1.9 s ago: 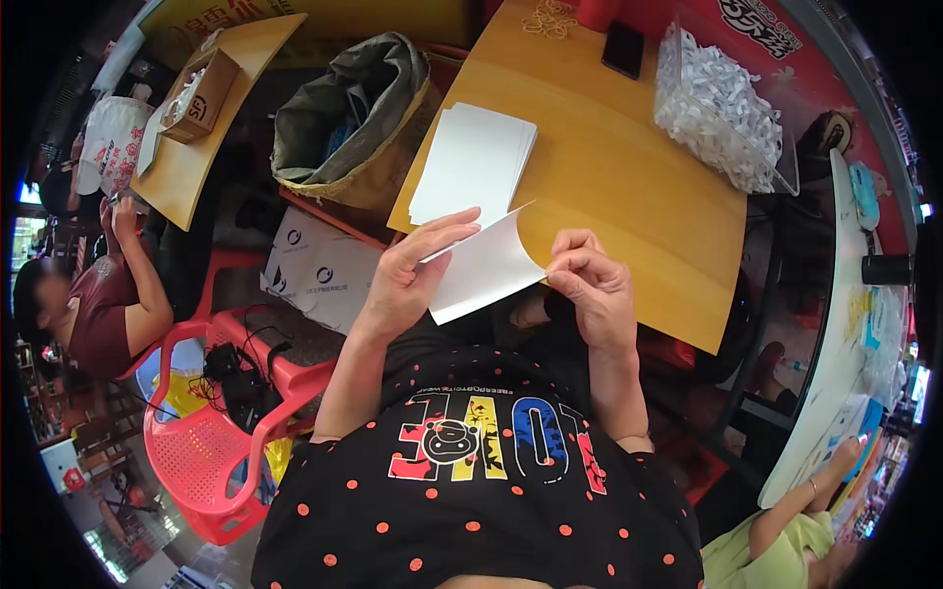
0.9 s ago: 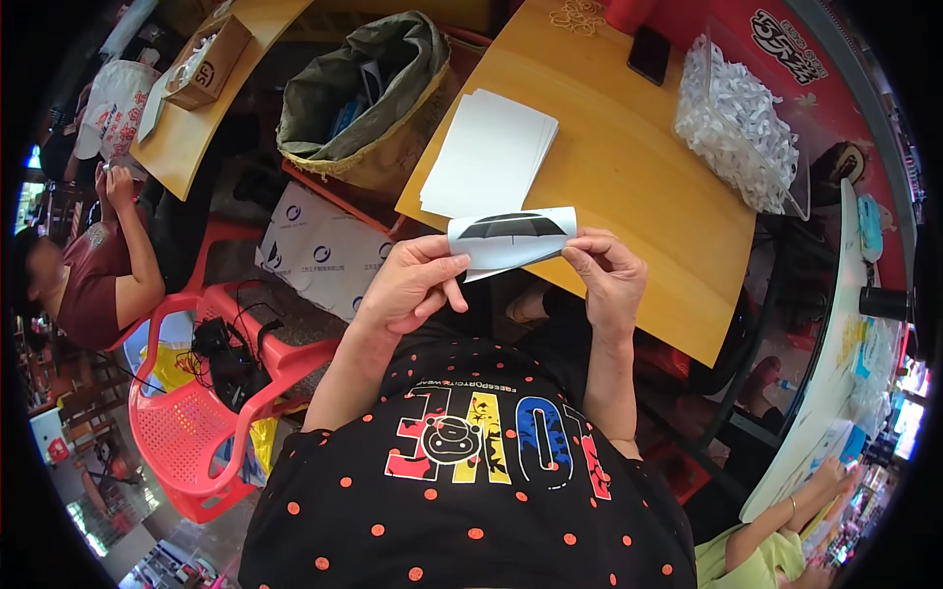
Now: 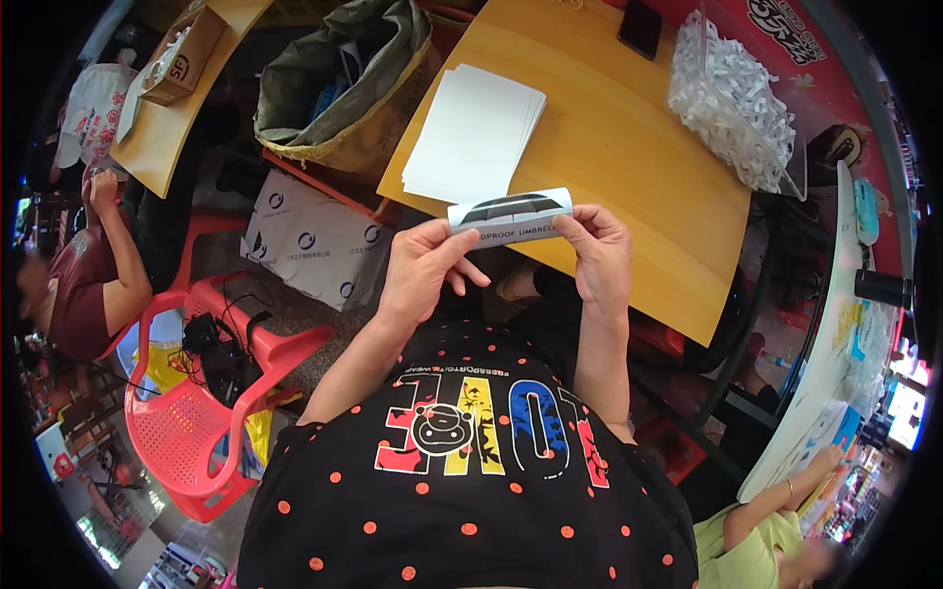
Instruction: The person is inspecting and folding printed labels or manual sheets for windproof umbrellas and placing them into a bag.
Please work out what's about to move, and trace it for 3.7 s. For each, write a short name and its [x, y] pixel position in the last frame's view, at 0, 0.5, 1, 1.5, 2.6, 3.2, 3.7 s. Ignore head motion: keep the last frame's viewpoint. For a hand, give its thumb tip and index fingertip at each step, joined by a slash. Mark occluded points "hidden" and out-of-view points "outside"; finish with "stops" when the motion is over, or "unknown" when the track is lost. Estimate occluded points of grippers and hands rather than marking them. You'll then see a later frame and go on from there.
printed umbrella label sheet: [510, 218] [510, 220] [503, 219] [501, 220] [483, 217] [499, 198] [495, 204]
left hand: [473, 231]/[482, 233] [465, 224]/[491, 221] [456, 221]/[485, 219] [463, 223]/[481, 214] [478, 238]/[476, 215] [496, 223]/[494, 204] [494, 227]/[490, 208]
right hand: [560, 219]/[562, 212] [562, 220]/[559, 215] [555, 220]/[548, 212] [550, 218]/[544, 216] [541, 243]/[542, 238] [556, 226]/[556, 212] [554, 220]/[557, 212]

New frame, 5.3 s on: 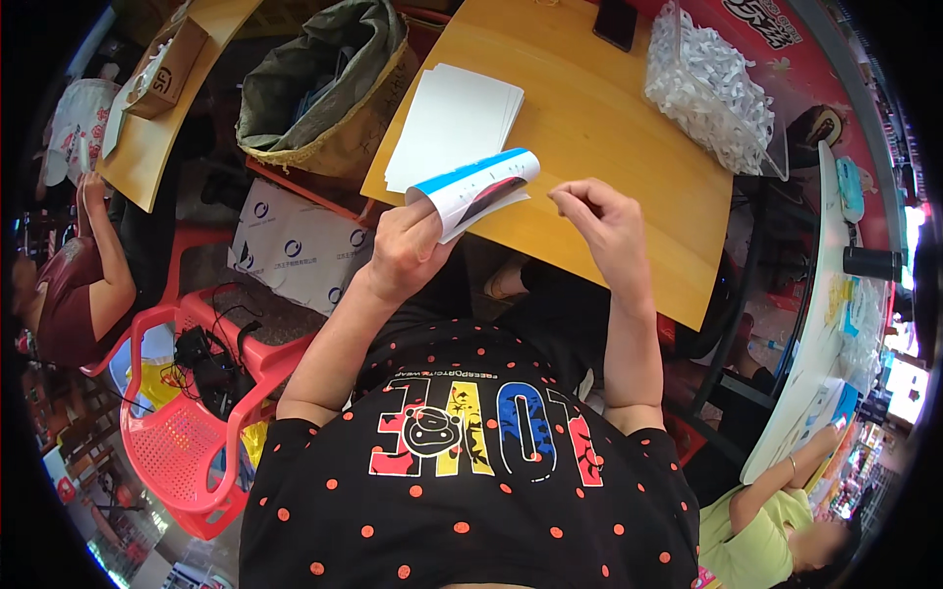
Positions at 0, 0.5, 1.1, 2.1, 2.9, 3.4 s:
printed umbrella label sheet: [474, 190] [480, 194] [476, 173] [498, 179] [498, 198] [338, 129]
left hand: [462, 217]/[466, 199] [466, 219]/[473, 203] [455, 178]/[461, 170] [485, 186]/[489, 178] [445, 187]/[444, 202] [288, 153]/[300, 162]
right hand: [555, 205]/[552, 206] [524, 223]/[523, 225] [763, 113]/[763, 105] [535, 186]/[540, 168] [545, 204]/[534, 216] [505, 193]/[497, 184]

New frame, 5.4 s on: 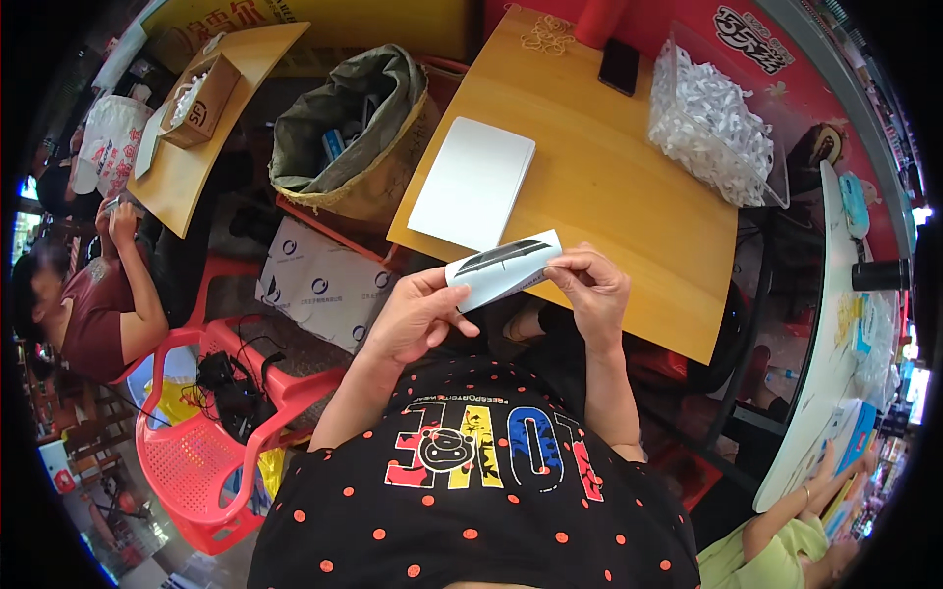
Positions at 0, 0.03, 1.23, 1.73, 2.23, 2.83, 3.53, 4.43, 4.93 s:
printed umbrella label sheet: [504, 269] [504, 270] [498, 254] [500, 260] [493, 259] [474, 254] [499, 243] stops
left hand: [457, 286]/[471, 276] [465, 288]/[480, 279] [466, 265]/[479, 257] [463, 260]/[481, 258] [475, 267]/[482, 258] [459, 266]/[465, 254] [495, 270]/[496, 255] [495, 274]/[494, 259] [490, 278]/[489, 262]
right hand: [552, 263]/[555, 259] [551, 264]/[554, 260] [541, 254]/[547, 249] [539, 256]/[539, 250] [535, 257]/[531, 254] [530, 269]/[534, 253] [546, 267]/[550, 264] [547, 265]/[552, 263] [558, 262]/[564, 260]

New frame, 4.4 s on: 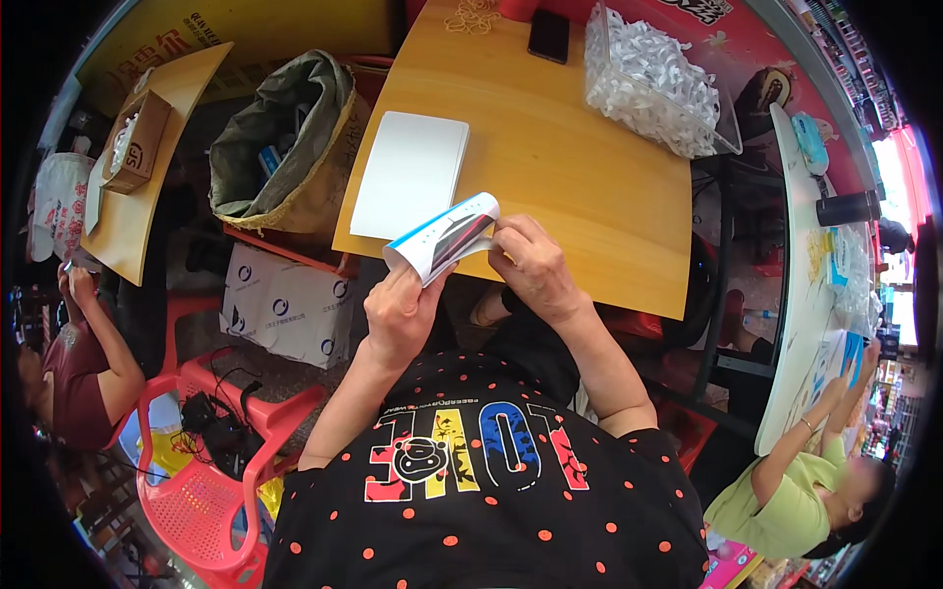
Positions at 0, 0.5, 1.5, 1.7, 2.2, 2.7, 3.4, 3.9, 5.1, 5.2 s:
printed umbrella label sheet: [443, 239] [442, 241] [448, 253] [450, 250] [451, 242] [440, 231] [442, 227] [426, 221] [456, 221] [457, 222]
white adhesive backing strip: hidden hidden [488, 266] [493, 260] [466, 278] [456, 263] hidden hidden hidden hidden
left hand: [446, 266]/[442, 251] [441, 270]/[437, 255] [441, 284]/[439, 270] [444, 278]/[440, 261] [441, 274]/[442, 253] [430, 260]/[430, 240] [426, 244]/[430, 227] [399, 227]/[407, 219] [449, 228]/[448, 222] [444, 228]/[447, 228]
right hand: [499, 248]/[503, 245] [509, 243]/[515, 239] [505, 275]/[509, 280] [518, 270]/[523, 250] [474, 388]/[456, 383] [620, 127]/[618, 106] [699, 106]/[698, 97] [507, 217]/[511, 205] [473, 223]/[476, 208] [480, 220]/[479, 211]

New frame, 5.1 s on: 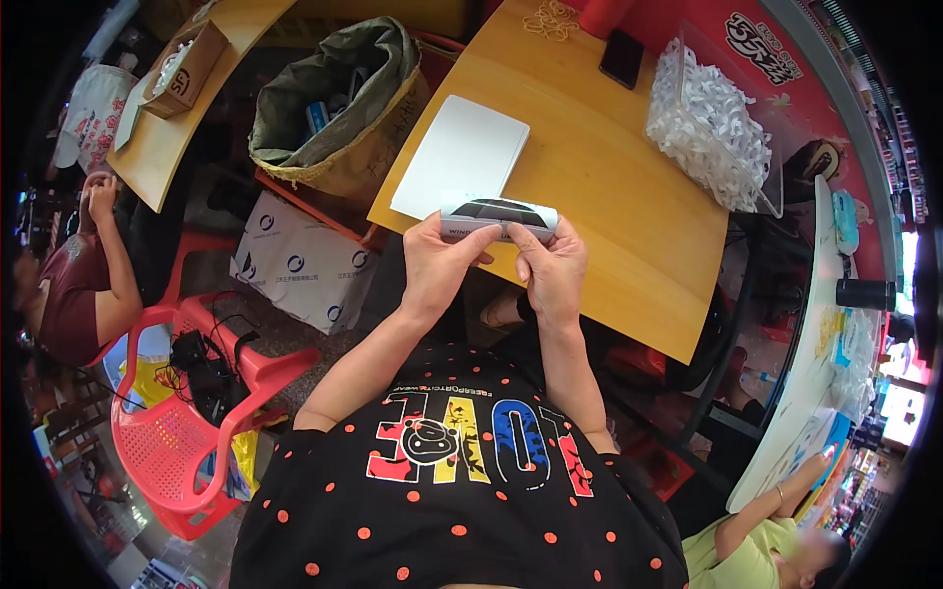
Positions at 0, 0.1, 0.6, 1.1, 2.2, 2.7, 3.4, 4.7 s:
printed umbrella label sheet: [500, 221] [500, 222] [469, 257] [306, 121] hidden hidden hidden hidden
printed umbrella label sheet: hidden hidden hidden [452, 167] [469, 280] [487, 251] [476, 255] [468, 247]
left hand: [492, 226]/[491, 220] [487, 225]/[489, 226] [423, 256]/[421, 265] [284, 152]/[288, 141] [429, 297]/[460, 287] [411, 265]/[422, 247] [454, 278]/[464, 264] [446, 264]/[460, 252]
right hand: [516, 226]/[521, 213] [523, 225]/[523, 215] [510, 271]/[510, 281] [476, 231]/[481, 200] [536, 262]/[530, 260] [540, 262]/[540, 258] [526, 256]/[527, 251] [523, 264]/[529, 251]

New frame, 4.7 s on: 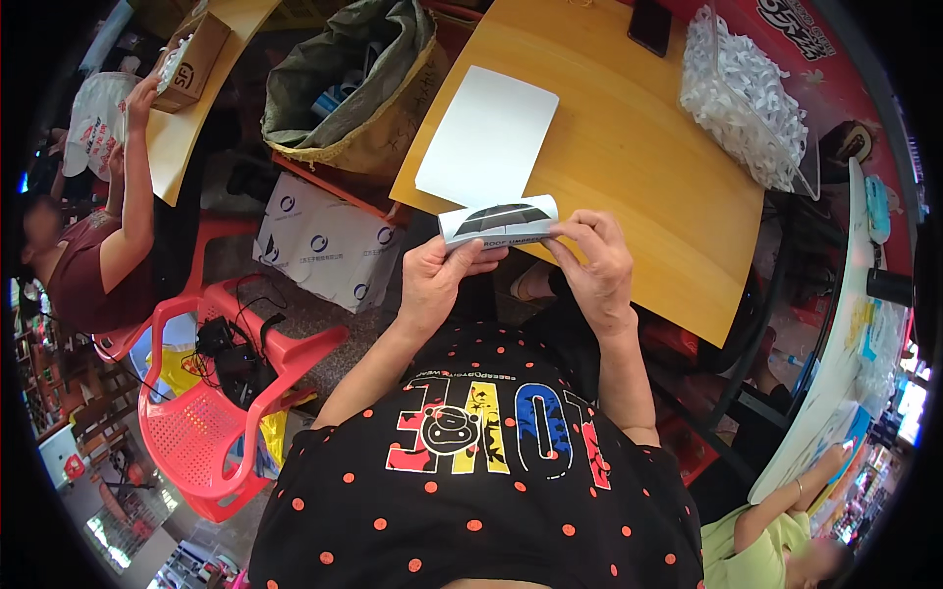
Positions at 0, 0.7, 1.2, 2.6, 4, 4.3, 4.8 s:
printed umbrella label sheet: [500, 224] [532, 204] [532, 199] [527, 216] [518, 185] [526, 187] [529, 185]
left hand: [476, 242]/[490, 229] [522, 240]/[527, 221] [527, 237]/[528, 213] [510, 251]/[515, 233] [476, 179]/[496, 179] [486, 181]/[506, 180] [496, 189]/[512, 184]
right hand: [557, 242]/[564, 228] [583, 230]/[586, 222] [581, 221]/[582, 209] [582, 226]/[577, 218] [626, 194]/[634, 192] [587, 202]/[599, 196] [592, 200]/[599, 200]

